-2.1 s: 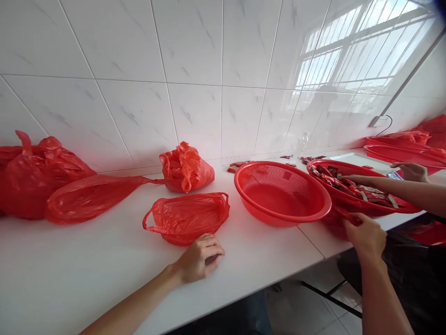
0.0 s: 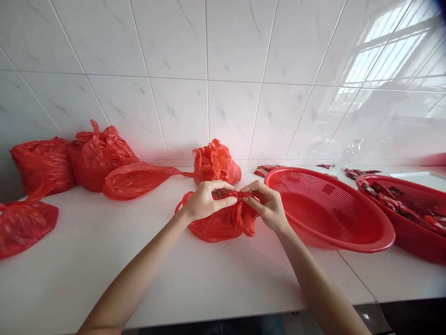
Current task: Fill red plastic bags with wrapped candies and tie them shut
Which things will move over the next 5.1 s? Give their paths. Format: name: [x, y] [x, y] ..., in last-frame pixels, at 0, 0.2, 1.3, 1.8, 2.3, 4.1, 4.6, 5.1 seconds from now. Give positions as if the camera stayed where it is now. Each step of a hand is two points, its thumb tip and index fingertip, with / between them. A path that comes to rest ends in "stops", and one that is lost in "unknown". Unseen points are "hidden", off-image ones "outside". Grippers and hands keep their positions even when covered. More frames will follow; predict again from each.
small filled red plastic bag: [236, 212] [235, 214] [233, 224] [239, 255] [234, 257] [169, 257] [86, 241] outside
left hand: [238, 200]/[238, 192] [235, 192]/[238, 193] [235, 196]/[229, 204] [239, 231]/[235, 232] [222, 240]/[214, 244] [156, 215]/[168, 220] unknown
right hand: [245, 197]/[242, 193] [249, 196]/[248, 193] [253, 191]/[256, 193] [261, 233]/[255, 231] [274, 230]/[264, 229] [179, 262]/[175, 229] [238, 246]/[233, 231] [237, 231]/[229, 223]

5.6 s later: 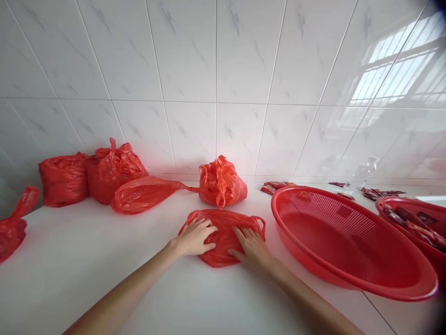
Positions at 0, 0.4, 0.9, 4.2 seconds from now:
left hand: [217, 244]/[220, 234] [211, 247]/[216, 228] [208, 238]/[217, 233] outside
right hand: [230, 248]/[231, 229] [233, 254]/[233, 231] [236, 246]/[227, 241] [285, 210]/[278, 194]

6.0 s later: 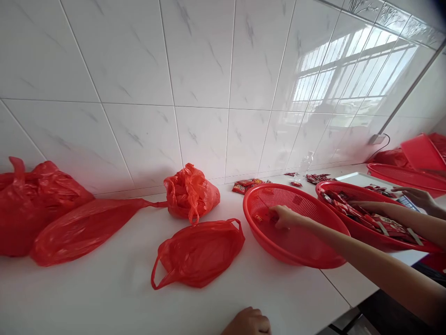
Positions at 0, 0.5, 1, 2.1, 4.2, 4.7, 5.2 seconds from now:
red plastic bag with loop handles: [201, 252] [201, 252] [201, 252] [198, 261] [199, 238] [192, 230] [194, 236]
handful of red wrapped candies: hidden [263, 224] [261, 202] [192, 264] hidden hidden hidden

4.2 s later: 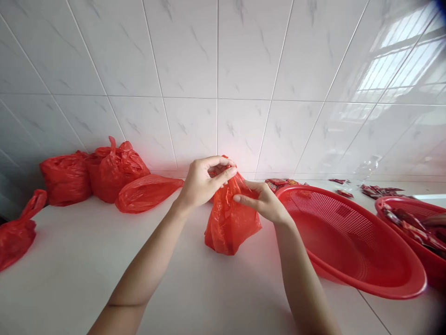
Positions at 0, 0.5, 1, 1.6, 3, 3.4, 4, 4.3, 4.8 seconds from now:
red plastic bag with loop handles: [230, 217] [224, 210] [224, 217] [216, 209] [221, 213] [219, 215] [218, 217] [224, 218] [233, 221]
left hand: [239, 171]/[236, 170] [204, 177]/[206, 162] [200, 207]/[195, 180] [212, 179]/[214, 188] [208, 215]/[210, 216] [204, 190]/[202, 174] [213, 164]/[216, 173] [220, 169]/[220, 170] [225, 189]/[233, 174]
right hand: [238, 198]/[236, 193] [259, 170]/[251, 176] [250, 173]/[244, 175] [252, 175]/[246, 178] [249, 179]/[242, 183] [247, 179]/[241, 183] [241, 181]/[237, 187] [241, 178]/[238, 189] [241, 180]/[243, 191]

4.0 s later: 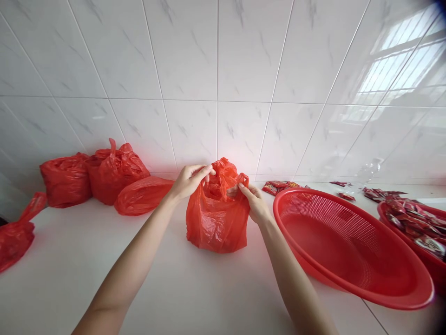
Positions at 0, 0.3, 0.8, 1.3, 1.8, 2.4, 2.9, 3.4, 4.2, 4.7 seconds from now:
red plastic bag with loop handles: [217, 220] [223, 221] [233, 224] [233, 223] [231, 226] [227, 228] [233, 230] [232, 229] [227, 223] [219, 226]
left hand: [212, 167]/[215, 176] [219, 172]/[219, 173] [223, 192]/[231, 177] [243, 178]/[239, 184] [247, 185]/[243, 178] [234, 182]/[232, 180] [230, 214]/[235, 212] [231, 188]/[239, 194] [212, 191]/[211, 193] [208, 188]/[211, 191]
right hand: [240, 184]/[236, 190] [240, 181]/[237, 192] [240, 183]/[242, 194] [235, 190]/[233, 195] [231, 197]/[232, 199] [238, 183]/[236, 201] [237, 185]/[235, 194] [236, 188]/[236, 197] [246, 221]/[240, 224] [248, 198]/[242, 201]

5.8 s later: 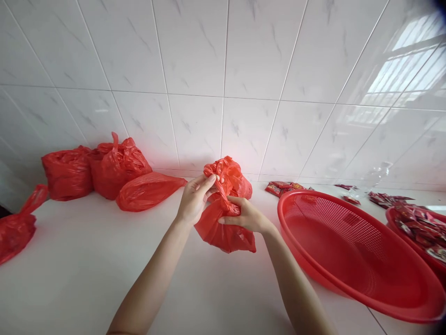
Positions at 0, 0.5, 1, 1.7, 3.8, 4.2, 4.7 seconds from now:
red plastic bag with loop handles: [224, 226] [233, 225] [233, 228] [227, 222] [236, 238] [231, 240] [231, 242]
handful of red wrapped candies: hidden hidden hidden hidden [226, 229] [232, 233] [234, 238]
left hand: [217, 177]/[221, 180] [226, 189]/[230, 180] [231, 208]/[234, 201] [219, 199]/[219, 199] [214, 229]/[230, 209] [220, 239]/[220, 236] [224, 248]/[225, 234]
right hand: [221, 222]/[220, 211] [227, 206]/[227, 206] unknown

